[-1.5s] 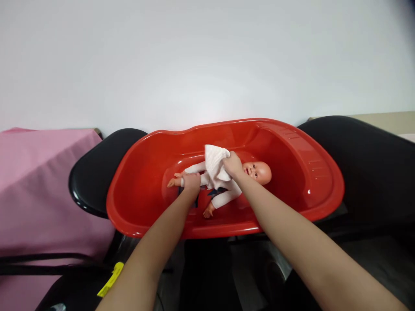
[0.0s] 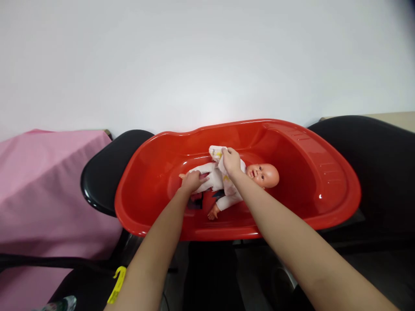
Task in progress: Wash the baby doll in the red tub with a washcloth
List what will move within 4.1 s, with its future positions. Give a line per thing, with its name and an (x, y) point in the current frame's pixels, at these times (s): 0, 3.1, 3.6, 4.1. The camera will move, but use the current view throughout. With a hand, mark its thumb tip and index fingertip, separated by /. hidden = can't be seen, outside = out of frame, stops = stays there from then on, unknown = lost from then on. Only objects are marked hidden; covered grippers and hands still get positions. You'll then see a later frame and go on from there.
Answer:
white patterned washcloth: (224, 166) (187, 181) (209, 176) (233, 172)
right hand: (224, 149)/(221, 155) (171, 175)/(173, 177) unknown

